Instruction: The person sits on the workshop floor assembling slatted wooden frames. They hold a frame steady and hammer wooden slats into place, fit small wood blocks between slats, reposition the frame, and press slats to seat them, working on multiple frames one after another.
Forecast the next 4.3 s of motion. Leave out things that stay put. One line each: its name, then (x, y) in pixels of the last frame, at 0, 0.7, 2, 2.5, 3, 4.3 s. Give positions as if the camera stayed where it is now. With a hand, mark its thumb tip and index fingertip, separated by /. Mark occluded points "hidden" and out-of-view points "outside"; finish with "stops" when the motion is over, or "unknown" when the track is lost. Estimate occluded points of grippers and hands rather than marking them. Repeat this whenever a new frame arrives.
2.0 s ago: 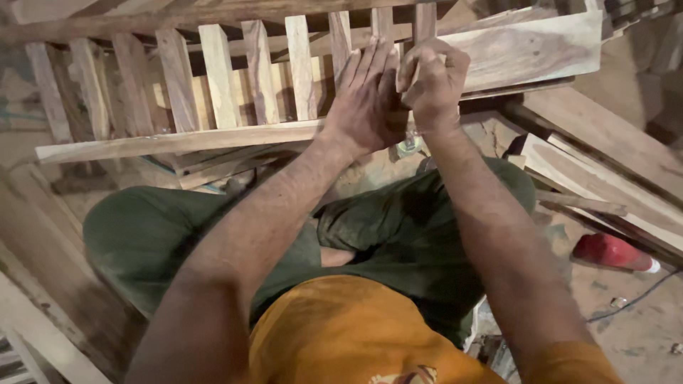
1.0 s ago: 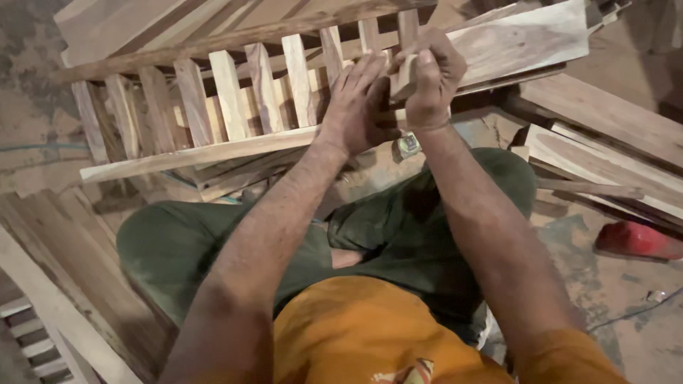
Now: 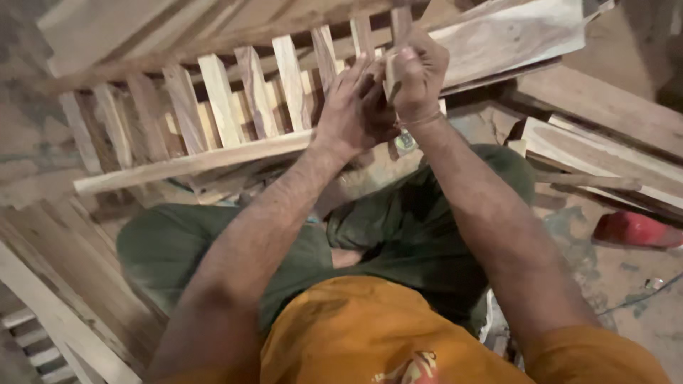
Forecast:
short wooden block: (395, 73) (399, 72) (391, 77) (399, 80) (391, 36) (389, 71)
left hand: (396, 138)/(381, 67) (399, 131)/(384, 59) (400, 123)/(388, 59) (387, 126)/(390, 67) (396, 126)/(371, 49) (394, 123)/(374, 52)
right hand: (404, 54)/(392, 65) (410, 49)/(399, 64) (393, 59)/(388, 76) (406, 52)/(392, 62) outside/(389, 9) (394, 49)/(382, 67)

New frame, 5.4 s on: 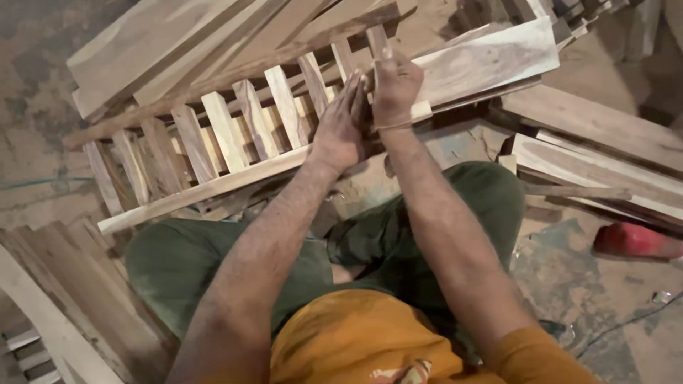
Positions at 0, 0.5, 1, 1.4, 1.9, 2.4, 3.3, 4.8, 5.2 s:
short wooden block: (378, 81) (389, 39) (374, 99) (388, 97) (401, 125) (412, 117) (399, 134) (431, 137) (434, 156)
left hand: (388, 140)/(365, 78) (391, 160)/(364, 82) (383, 133)/(369, 90) (390, 131)/(376, 87) (386, 140)/(380, 83) (377, 140)/(373, 80) (358, 128)/(368, 84) (337, 158)/(339, 110) (335, 170)/(343, 126)
right hand: (387, 42)/(376, 68) outside/(395, 4) (369, 74)/(365, 91) (395, 78)/(382, 90) (403, 117)/(389, 118) (438, 109)/(403, 117) (409, 122)/(387, 127) (486, 105)/(451, 116) (450, 110)/(439, 114)

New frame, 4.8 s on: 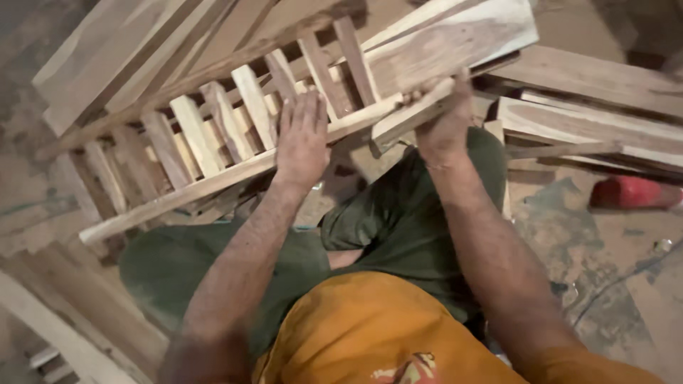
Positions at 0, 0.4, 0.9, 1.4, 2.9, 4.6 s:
short wooden block: (414, 113) (420, 132) (393, 109) (410, 84) (447, 60) hidden
left hand: (323, 145)/(318, 97) (323, 158)/(324, 112) (353, 163)/(336, 113) (350, 148)/(346, 110) (356, 147)/(347, 106) (342, 157)/(324, 110)
right hand: (466, 73)/(432, 88) (430, 82)/(420, 88) (400, 121)/(404, 96) (399, 109)/(395, 102) (448, 73)/(460, 47) unknown

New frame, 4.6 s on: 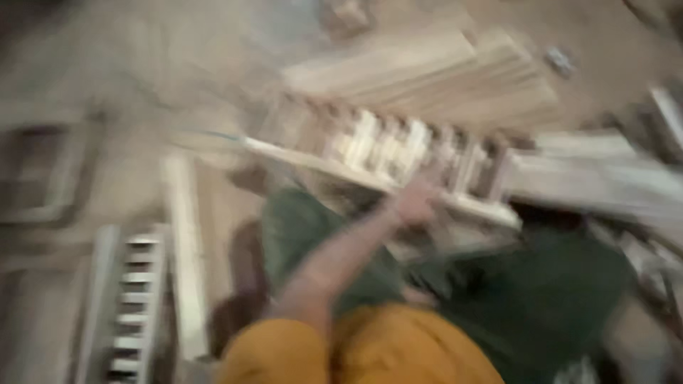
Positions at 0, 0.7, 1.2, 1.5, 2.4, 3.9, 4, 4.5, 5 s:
slatted wooden frame: (386, 151) (370, 144) (372, 151) (374, 152) (373, 141) (386, 155) (388, 154) (390, 153) (377, 151)
hammer with wooden handle: hidden (532, 288) (541, 301) (517, 300) (513, 275) (503, 230) (505, 228) (502, 170) (511, 266)
left hand: (450, 219)/(455, 177) (454, 225)/(444, 193) (469, 232)/(456, 201) (471, 234)/(461, 200) (455, 197)/(446, 175) (465, 210)/(452, 183) (466, 209)/(453, 183) (466, 196)/(450, 177) (455, 219)/(445, 194)

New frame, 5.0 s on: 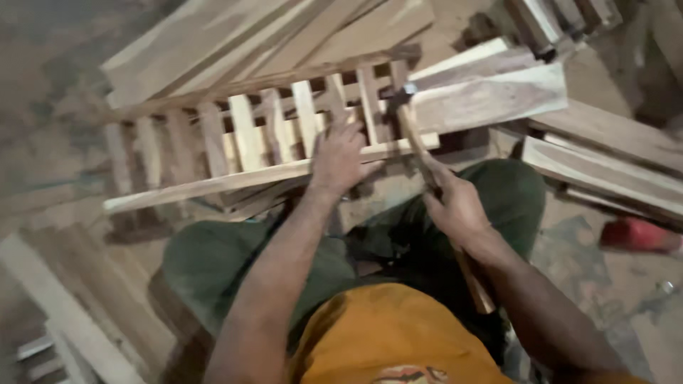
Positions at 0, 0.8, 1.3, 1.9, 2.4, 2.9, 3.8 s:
slatted wooden frame: (272, 128) (268, 129) (266, 128) (290, 113) (295, 99) (289, 100) (266, 114)
hammer with wooden handle: (442, 197) (439, 228) (458, 237) hidden hidden hidden (422, 251)
left hand: (378, 169)/(359, 147) (371, 170)/(355, 146) (373, 168)/(357, 133) (391, 143)/(392, 111) (390, 122)/(397, 104) (391, 117)/(392, 89) (237, 135)/(179, 124)
right hand: (430, 197)/(432, 162) (420, 222)/(419, 187) (445, 236)/(447, 198) (343, 129)/(346, 98) (409, 87)/(411, 56) unknown

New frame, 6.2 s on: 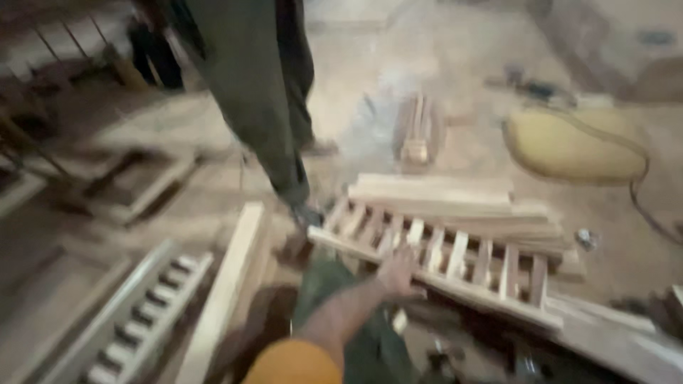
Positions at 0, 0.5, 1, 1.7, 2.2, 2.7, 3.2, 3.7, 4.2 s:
slatted wooden frame: (435, 254) (419, 245) (426, 250) (429, 252) (430, 253) (417, 248) (429, 249) (417, 249) (419, 249)
red glue bottle: hidden outside outside (521, 254) (516, 256) (590, 294) outside outside outside
left hand: (433, 297)/(423, 254) (425, 301)/(418, 259) (438, 304)/(426, 267) (443, 308)/(435, 272) (446, 307)/(434, 271) (440, 305)/(430, 268) (403, 292)/(400, 261) (424, 301)/(417, 266) (431, 305)/(423, 270)

